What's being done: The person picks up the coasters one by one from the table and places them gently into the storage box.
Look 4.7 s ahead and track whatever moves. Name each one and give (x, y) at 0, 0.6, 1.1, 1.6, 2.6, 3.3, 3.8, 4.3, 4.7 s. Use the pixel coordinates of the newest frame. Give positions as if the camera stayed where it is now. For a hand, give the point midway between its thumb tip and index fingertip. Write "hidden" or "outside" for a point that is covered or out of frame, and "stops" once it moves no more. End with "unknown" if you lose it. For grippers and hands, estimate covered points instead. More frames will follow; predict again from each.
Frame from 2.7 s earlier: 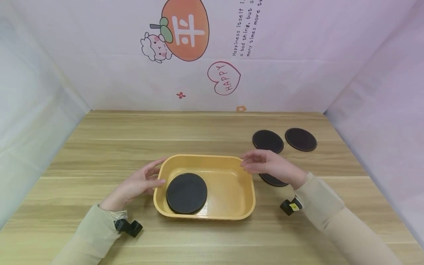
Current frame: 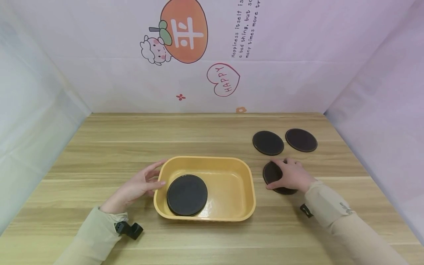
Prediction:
round black coaster: (281, 177) (284, 178) (285, 180) (287, 179) (283, 168) (272, 156) (255, 150) (228, 153) (205, 166)
right hand: (272, 173) (283, 172) (291, 173) (294, 170) (301, 160) (290, 149) (272, 141) (244, 140) (219, 151)

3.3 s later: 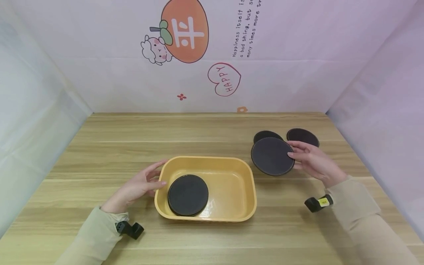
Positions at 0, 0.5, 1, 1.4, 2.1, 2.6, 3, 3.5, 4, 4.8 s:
round black coaster: (273, 156) (256, 150) (229, 153) (206, 166) (192, 189) (189, 191) stops
right hand: (292, 149) (273, 141) (245, 140) (220, 151) (200, 173) (199, 176) (201, 176) (207, 162) (223, 154) (271, 142)

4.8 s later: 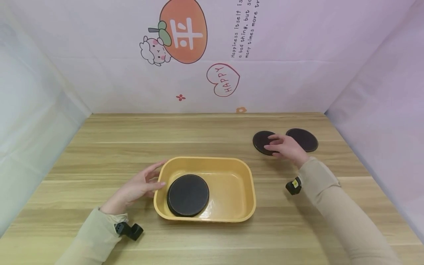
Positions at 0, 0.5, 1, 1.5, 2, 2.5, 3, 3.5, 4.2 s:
round black coaster: (267, 143) (268, 143) (268, 143) (269, 144) (272, 145) (274, 147) (274, 150) (271, 149) (252, 145)
right hand: (270, 143) (273, 141) (273, 143) (275, 142) (283, 141) (288, 145) (290, 146) (290, 144) (273, 138)

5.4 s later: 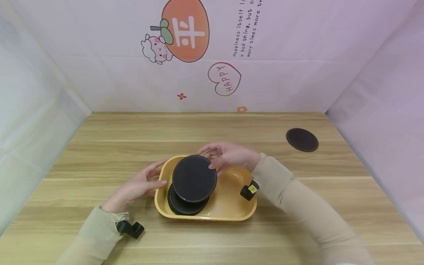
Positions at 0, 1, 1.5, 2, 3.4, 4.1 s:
round black coaster: (194, 178) (190, 193) stops
right hand: (207, 162) (201, 177) (199, 177) (199, 172) (249, 155) (283, 147)

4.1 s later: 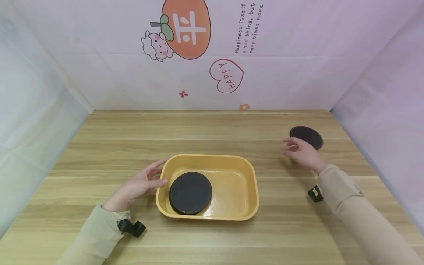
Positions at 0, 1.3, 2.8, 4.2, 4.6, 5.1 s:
round black coaster: (306, 138) (305, 139) (283, 164) (281, 172) (283, 174) (280, 159)
right hand: (286, 146) (295, 139) (275, 172) (291, 163) (295, 162) (295, 149)

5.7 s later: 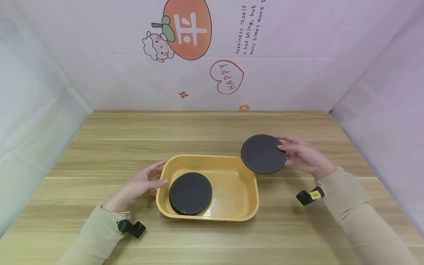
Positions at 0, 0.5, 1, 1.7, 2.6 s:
round black coaster: (264, 154) (246, 153) (210, 164) (191, 189) (188, 194)
right hand: (279, 143) (260, 138) (221, 147) (197, 172) (205, 161)

